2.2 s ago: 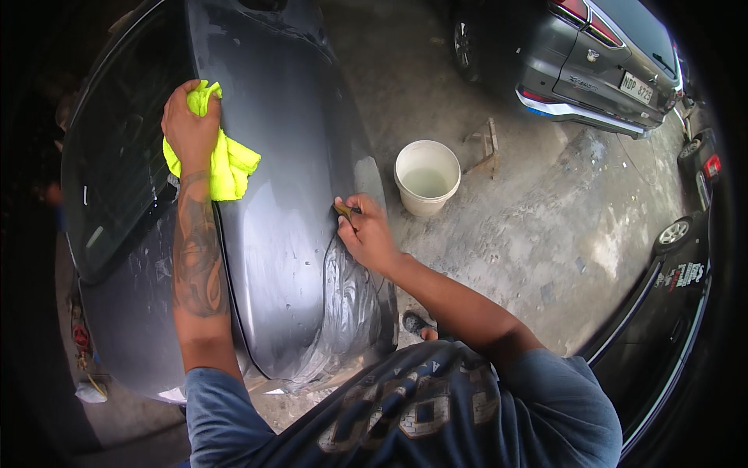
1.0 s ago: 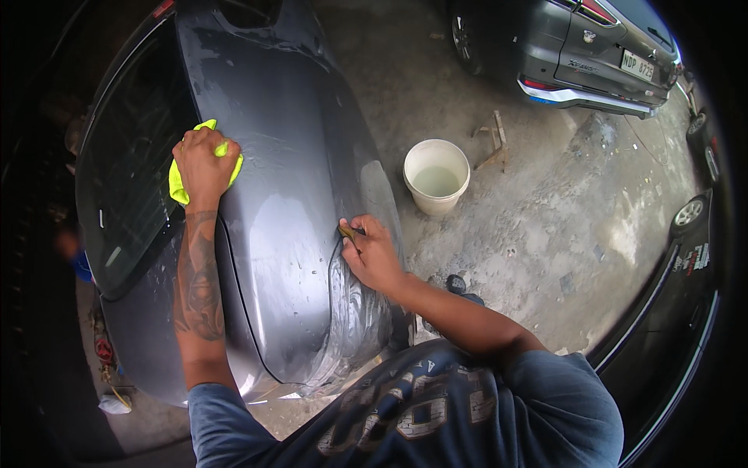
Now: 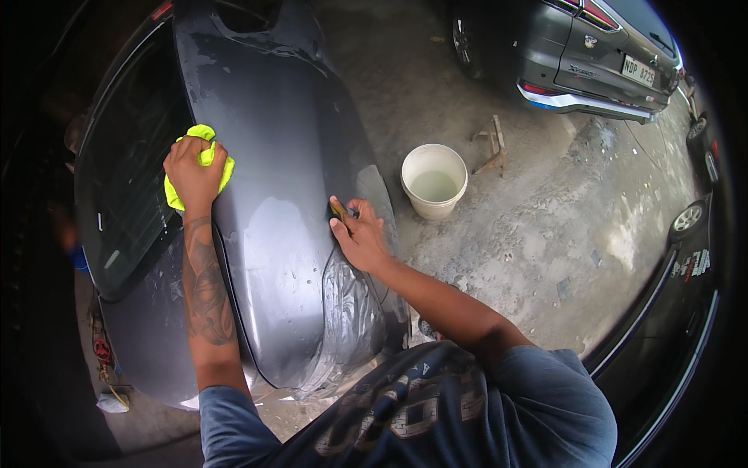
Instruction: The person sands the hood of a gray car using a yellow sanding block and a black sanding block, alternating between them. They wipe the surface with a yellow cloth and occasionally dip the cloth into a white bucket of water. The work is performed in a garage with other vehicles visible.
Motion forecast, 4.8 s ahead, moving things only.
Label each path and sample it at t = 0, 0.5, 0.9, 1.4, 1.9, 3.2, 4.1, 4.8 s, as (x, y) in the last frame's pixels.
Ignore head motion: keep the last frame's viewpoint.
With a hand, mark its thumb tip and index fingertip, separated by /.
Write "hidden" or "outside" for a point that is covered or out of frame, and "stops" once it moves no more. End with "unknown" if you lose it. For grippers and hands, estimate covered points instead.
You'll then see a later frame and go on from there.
black and yellow sandpaper: (340, 212) (345, 229) (338, 207) (339, 213) (337, 203) (331, 179) (331, 176) (334, 160)
right hand: (337, 224)/(334, 205) (342, 244)/(335, 225) (336, 218)/(328, 203) (339, 228)/(330, 206) (338, 216)/(331, 206) (326, 186)/(323, 177) (328, 183)/(325, 183) (327, 174)/(327, 161)

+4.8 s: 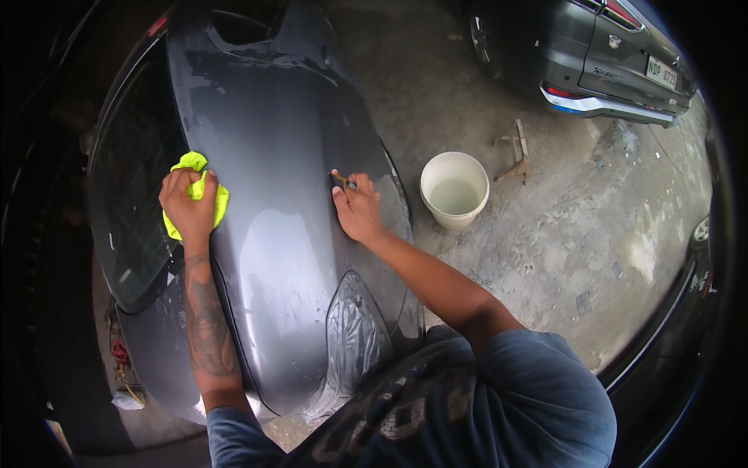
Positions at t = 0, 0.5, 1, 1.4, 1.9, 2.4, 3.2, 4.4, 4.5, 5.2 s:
neon yellow cloth: (194, 194) (194, 198) (196, 199) (239, 266) (240, 258) (233, 243) (236, 241) (235, 251) stops
black and yellow sandpaper: (342, 183) (341, 215) (337, 273) (334, 286) (348, 294) (357, 291) (355, 273) (358, 267) (356, 259) (350, 228)
left hand: (211, 175)/(198, 185) (211, 176)/(198, 184) (218, 175)/(210, 172) (277, 268)/(266, 247) (278, 253)/(267, 248) (270, 232)/(258, 225) (269, 226)/(258, 221) (268, 234)/(255, 229) stops
right hand: (335, 198)/(336, 183) (338, 225)/(335, 217) (333, 294)/(332, 275) (330, 302)/(329, 275) (344, 311)/(342, 288) (352, 307)/(350, 287) (355, 284)/(362, 284) (351, 264)/(356, 266) (348, 261)/(355, 263) (346, 245)/(352, 241)

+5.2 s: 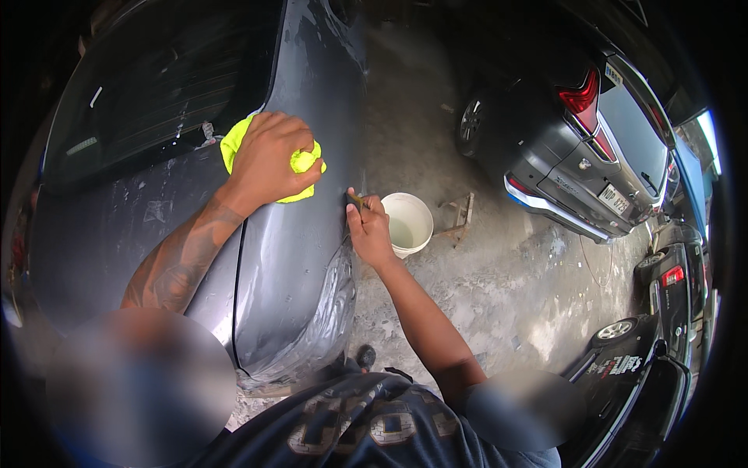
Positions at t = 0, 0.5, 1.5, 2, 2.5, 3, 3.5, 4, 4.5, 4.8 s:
black and yellow sandpaper: (355, 202) (349, 238) (347, 229) (342, 223) (353, 203) (351, 223) (345, 250) (341, 232) (348, 196) (351, 195)
left hand: (313, 164)/(302, 154) (318, 164)/(306, 153) (312, 161)/(301, 152) (311, 162)/(297, 150) (310, 160)/(297, 149) (304, 156)/(293, 146) stops
right hand: (348, 215)/(348, 215) (341, 236)/(343, 231) (342, 226)/(342, 224) (337, 232)/(338, 224) (345, 216)/(346, 217) (345, 228)/(344, 234) (340, 251)/(341, 261) (338, 235)/(338, 241) (341, 209)/(341, 206) (341, 205)/(344, 213)

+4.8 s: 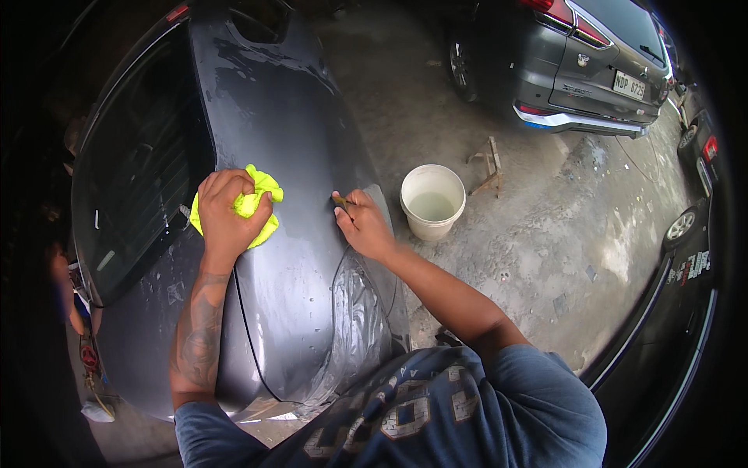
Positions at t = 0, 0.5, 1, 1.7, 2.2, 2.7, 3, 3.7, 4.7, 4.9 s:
neon yellow cloth: (238, 207) (235, 210) (236, 211) (243, 206) (234, 254) (212, 212) stops
black and yellow sandpaper: (341, 204) (335, 216) (338, 259) (350, 236) (332, 314) (341, 289) (342, 292) (344, 283) (339, 243) (338, 279)
left hand: (263, 198)/(248, 196) (263, 198)/(247, 196) (265, 200)/(250, 195) (279, 201)/(266, 186) (274, 250)/(261, 238) (242, 191)/(228, 182) stops
right hand: (335, 218)/(344, 223) (331, 229)/(327, 214) (335, 261)/(332, 248) (344, 259)/(341, 240) (327, 316)/(325, 296) (335, 300)/(336, 287) (332, 306)/(336, 285) (337, 287)/(340, 278) (334, 264)/(342, 266) (332, 282)/(333, 270)

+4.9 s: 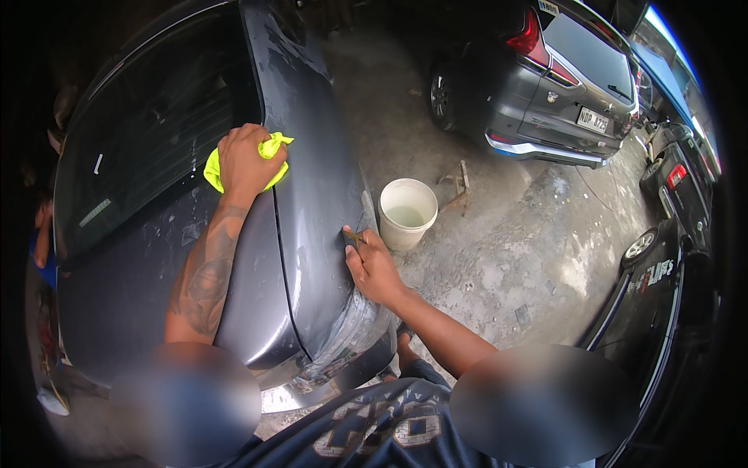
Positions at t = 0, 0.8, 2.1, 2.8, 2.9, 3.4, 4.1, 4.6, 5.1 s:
black and yellow sandpaper: (353, 239) (357, 191) (344, 202) (347, 233) (347, 200) (343, 238) (340, 214) (337, 259) (329, 216)
right hand: (349, 240)/(347, 232) (353, 205)/(351, 199) (343, 214)/(340, 205) (343, 234)/(343, 228) (345, 219)/(345, 213) (338, 238)/(336, 225) (335, 227)/(332, 211) (333, 265)/(326, 242) (324, 243)/(319, 215)

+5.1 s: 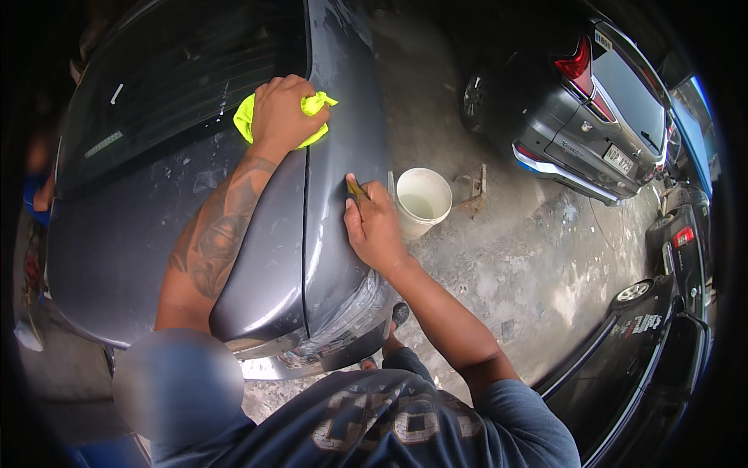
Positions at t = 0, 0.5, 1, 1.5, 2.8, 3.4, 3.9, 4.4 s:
black and yellow sandpaper: (356, 191) (343, 232) (349, 222) (401, 208) (457, 275) (453, 277) (425, 234) (337, 260)
left hand: (321, 110)/(311, 97) (322, 108)/(311, 97) (321, 110)/(311, 97) (320, 109)/(308, 97) (448, 317)/(445, 298) (441, 261)/(432, 261) (388, 202)/(380, 199) (323, 143)/(308, 125)
right hand: (346, 218)/(347, 188) (340, 238)/(336, 211) (343, 231)/(343, 202) (397, 201)/(386, 205) (453, 311)/(445, 249) (459, 289)/(491, 233) (433, 251)/(428, 219) (313, 288)/(333, 234)

